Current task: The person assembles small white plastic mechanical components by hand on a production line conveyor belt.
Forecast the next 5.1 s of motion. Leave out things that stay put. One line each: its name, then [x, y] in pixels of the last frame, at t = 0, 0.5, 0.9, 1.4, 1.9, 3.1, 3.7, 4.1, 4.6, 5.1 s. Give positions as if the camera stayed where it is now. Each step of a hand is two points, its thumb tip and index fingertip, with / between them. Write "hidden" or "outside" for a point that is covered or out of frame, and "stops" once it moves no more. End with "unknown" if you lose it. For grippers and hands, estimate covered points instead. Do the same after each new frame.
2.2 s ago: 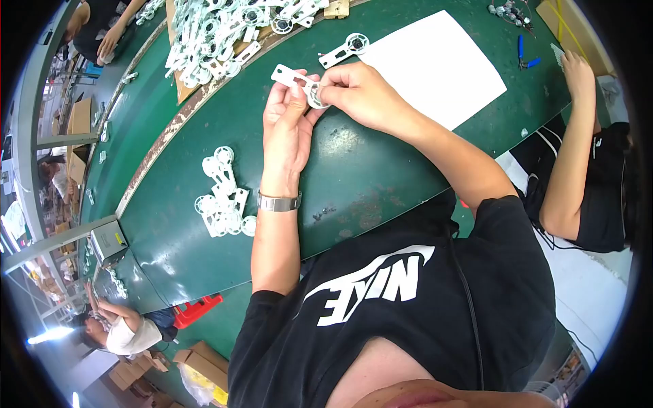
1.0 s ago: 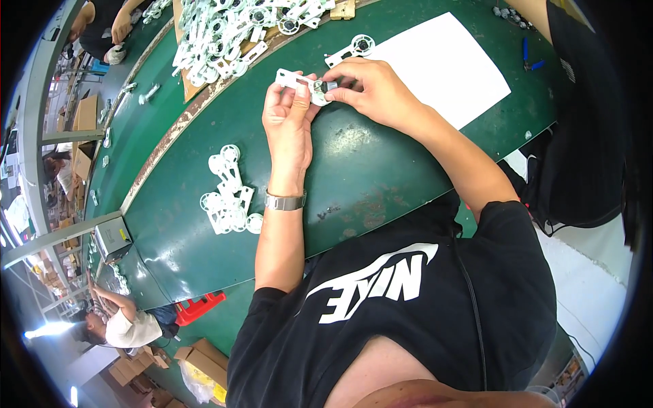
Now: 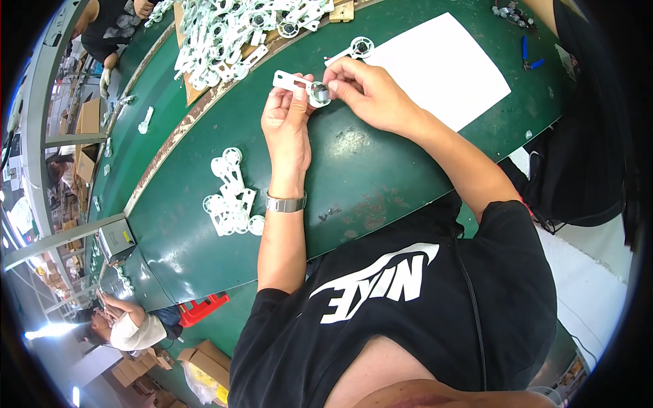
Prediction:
white plastic bracket with ring end: [302, 87] [303, 87] [305, 87] [302, 87] [304, 87] [318, 95] [306, 88] [326, 78] hidden hidden
small dark motor with wires: [321, 93] [321, 91] [326, 88] [323, 90] [324, 92] [336, 98] [324, 91] [344, 80] hidden hidden
left hand: [301, 88]/[297, 77] [304, 88]/[299, 78] [308, 89]/[301, 77] [300, 90]/[296, 77] [307, 91]/[298, 77] [322, 99]/[313, 83] [304, 94]/[297, 74] [313, 90]/[303, 78] [324, 98]/[315, 84] [325, 99]/[321, 86]
right hand: [329, 91]/[327, 82] [327, 98]/[322, 85] [330, 97]/[327, 86] [325, 93]/[324, 83] [328, 88]/[317, 85] [330, 97]/[323, 87] [325, 87]/[314, 79] [336, 67]/[339, 77] [278, 64]/[270, 58] [352, 69]/[347, 59]

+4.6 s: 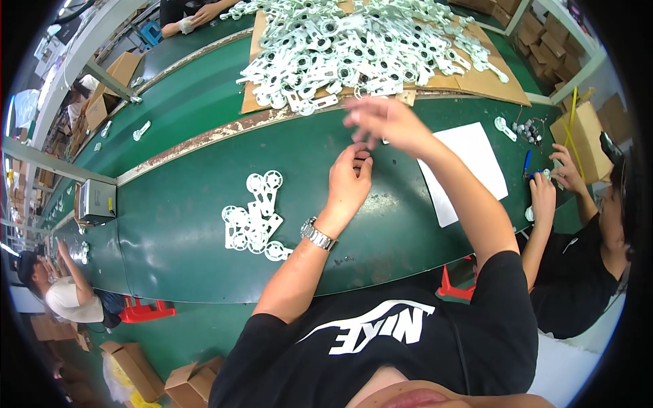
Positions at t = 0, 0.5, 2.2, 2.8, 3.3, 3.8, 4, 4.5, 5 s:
white plastic bracket with ring end: [258, 192] [258, 192] [251, 177] [364, 151] [373, 133] [363, 141] stops
left hand: [369, 160]/[366, 146] [371, 162]/[371, 150] [265, 175]/[250, 168] [362, 147]/[362, 133] [361, 144]/[359, 131] [355, 141]/[357, 133] [349, 141]/[351, 135] [348, 143]/[349, 138] [343, 142]/[348, 137]
right hand: [356, 118]/[347, 109] [399, 146]/[398, 136] [378, 150]/[373, 147] [386, 140]/[376, 130] [384, 140]/[382, 125] [383, 156]/[375, 147] [438, 126]/[437, 115] [514, 107]/[517, 110] [519, 77]/[513, 76]

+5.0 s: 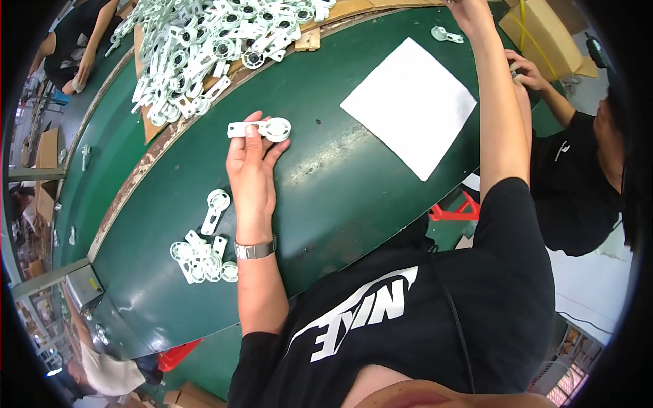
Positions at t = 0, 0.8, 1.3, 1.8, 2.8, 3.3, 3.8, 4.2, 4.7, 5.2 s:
white plastic bracket with ring end: [259, 129] [263, 131] [267, 132] [272, 134] [278, 137] [278, 134] [278, 135] [278, 140] stops
left hand: [245, 132]/[254, 120] [255, 129]/[268, 117] [261, 131]/[272, 119] [265, 130]/[278, 120] [271, 133]/[285, 123] [270, 132]/[284, 120] [272, 131]/[285, 121] [272, 138]/[284, 127] stops
right hand: outside [294, 132]/[297, 132] [299, 132]/[303, 133] [304, 136]/[302, 134] [305, 139]/[295, 131] [308, 141]/[310, 139] [308, 139]/[312, 138] [306, 141]/[307, 138] [301, 142]/[302, 141] [305, 147]/[305, 147]

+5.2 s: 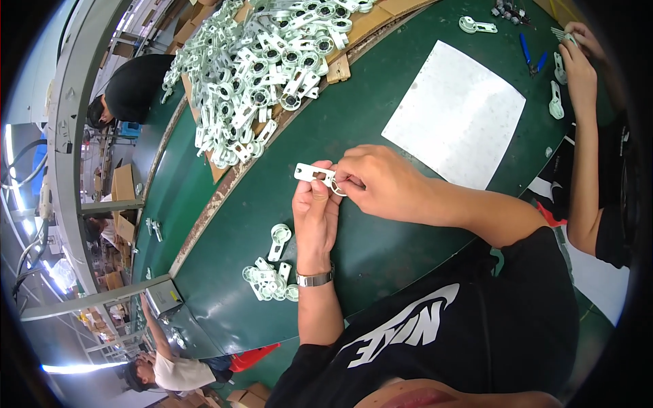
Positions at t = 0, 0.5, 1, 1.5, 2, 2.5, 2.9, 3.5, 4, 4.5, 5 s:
small dark motor with wires: hidden [354, 164] [350, 163] [346, 163] [339, 165] [354, 167] [339, 163] [334, 165] [342, 164] stops
left hand: [316, 179]/[326, 161] [307, 175]/[317, 155] [311, 176]/[322, 156] [311, 172]/[317, 152] [312, 175]/[310, 155] [325, 173]/[319, 154] [318, 172]/[314, 154] [310, 174]/[309, 155] [320, 172]/[320, 156] [316, 172]/[311, 154] [318, 172]/[311, 152]
right hand: [346, 182]/[347, 181] [342, 170]/[342, 165] [345, 170]/[344, 167] [349, 168]/[330, 146] [343, 174]/[331, 159] [356, 178]/[351, 159] [345, 172]/[337, 158] [343, 166]/[339, 154] [342, 164]/[330, 159] [336, 166]/[328, 158] [334, 162]/[327, 156]

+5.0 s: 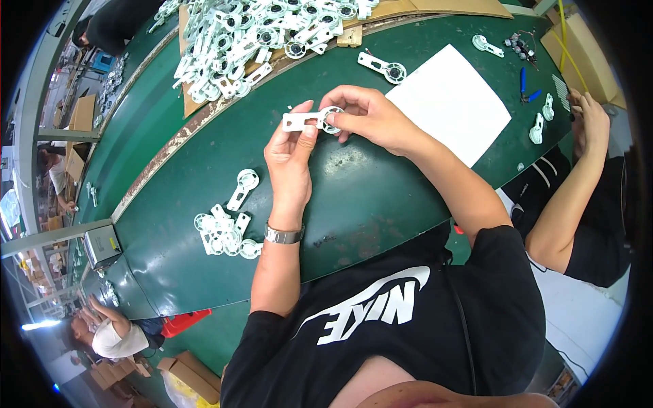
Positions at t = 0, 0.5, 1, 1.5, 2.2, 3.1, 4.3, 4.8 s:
white plastic bracket with ring end: [314, 121] [296, 23] hidden hidden hidden hidden hidden hidden
white plastic bracket with fitted motor: [382, 67] [382, 67] [382, 67] [326, 93] [301, 87] hidden hidden hidden
white plastic bracket with ring end: [242, 190] [242, 190] [242, 190] [242, 190] [242, 190] [242, 190] [327, 119] [334, 115]
left hand: [309, 124]/[304, 104] [300, 118]/[288, 108] [311, 122]/[303, 110] [311, 118]/[315, 111] [287, 116]/[302, 111] [237, 196]/[225, 179] [324, 122]/[323, 120] [336, 120]/[329, 115]
right hand: [327, 118]/[320, 112] [306, 18]/[306, 25] [380, 58]/[383, 44] [333, 102]/[328, 84] [306, 102]/[316, 85] [315, 127]/[308, 116] [494, 36]/[503, 35] [501, 30]/[506, 35]

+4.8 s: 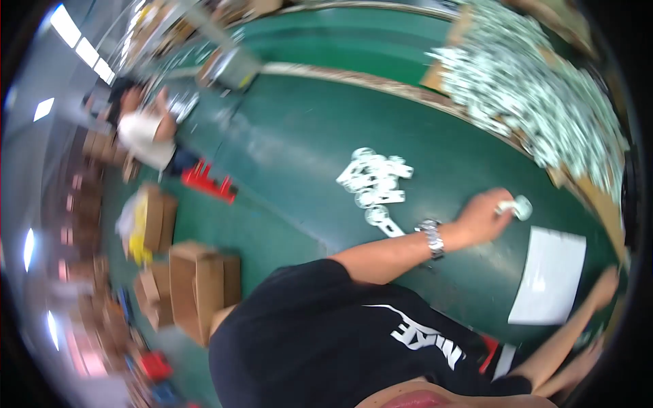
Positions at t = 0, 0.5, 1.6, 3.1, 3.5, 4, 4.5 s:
white plastic bracket with ring end: [512, 207] [520, 210] [496, 200] stops
left hand: [510, 211]/[510, 203] [521, 214]/[521, 206] [502, 193]/[501, 199] [499, 189]/[496, 198] [498, 189]/[493, 196] stops

